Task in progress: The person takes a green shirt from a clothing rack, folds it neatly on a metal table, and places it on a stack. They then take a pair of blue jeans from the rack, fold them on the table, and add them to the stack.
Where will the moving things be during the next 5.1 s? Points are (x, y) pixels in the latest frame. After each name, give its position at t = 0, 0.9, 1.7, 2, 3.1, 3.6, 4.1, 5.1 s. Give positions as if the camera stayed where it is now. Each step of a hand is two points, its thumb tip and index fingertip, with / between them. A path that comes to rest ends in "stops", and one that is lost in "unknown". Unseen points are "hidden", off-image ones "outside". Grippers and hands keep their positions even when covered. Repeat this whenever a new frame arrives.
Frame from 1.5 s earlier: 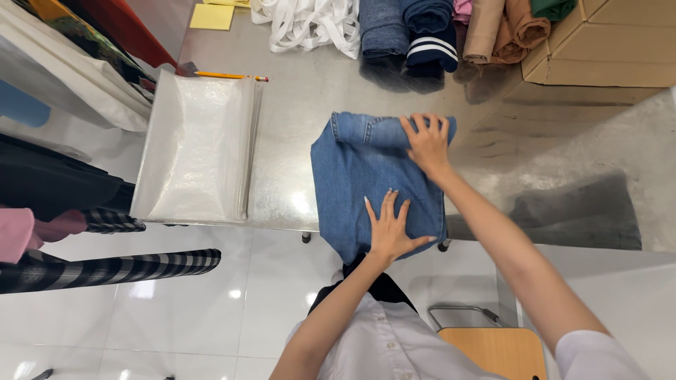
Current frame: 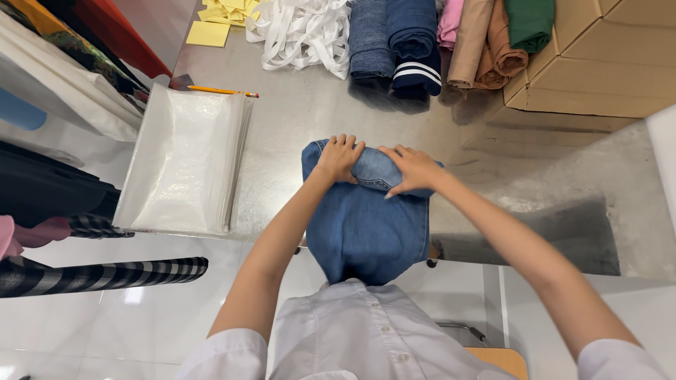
blue denim jeans: (370, 201) (363, 202) (357, 199) (357, 210) (360, 214) (370, 203) (371, 212) (372, 212)
left hand: (354, 183)/(360, 147) (310, 178)/(304, 174) (344, 207)/(337, 186) (308, 207)/(269, 188) (326, 202)/(338, 156) (332, 183)/(341, 145) (356, 215)/(342, 186) (355, 190)/(360, 176)
right hand: (386, 200)/(378, 148) (396, 184)/(384, 156) (382, 181)/(375, 154) (381, 196)/(370, 187) (381, 220)/(377, 175) (394, 184)/(392, 151) (385, 210)/(377, 162) (388, 218)/(382, 170)

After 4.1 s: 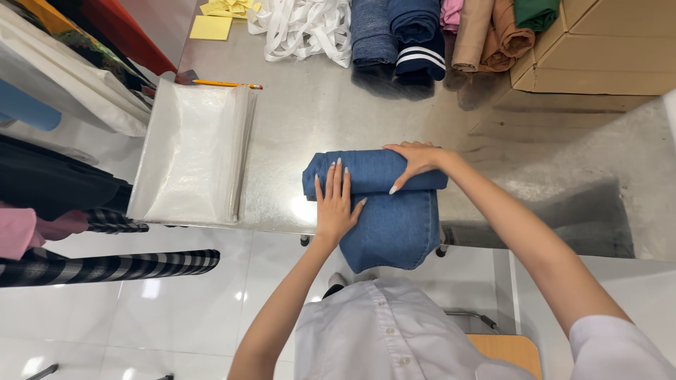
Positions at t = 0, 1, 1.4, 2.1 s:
blue denim jeans: (378, 196) (379, 196) (376, 206) (371, 171)
left hand: (363, 199)/(348, 170) (361, 175)/(366, 160) (378, 227)/(366, 201) (361, 177)/(354, 191)
right hand: (392, 194)/(383, 147) (395, 201)/(388, 154) (387, 220)/(377, 174) (384, 188)/(372, 170)

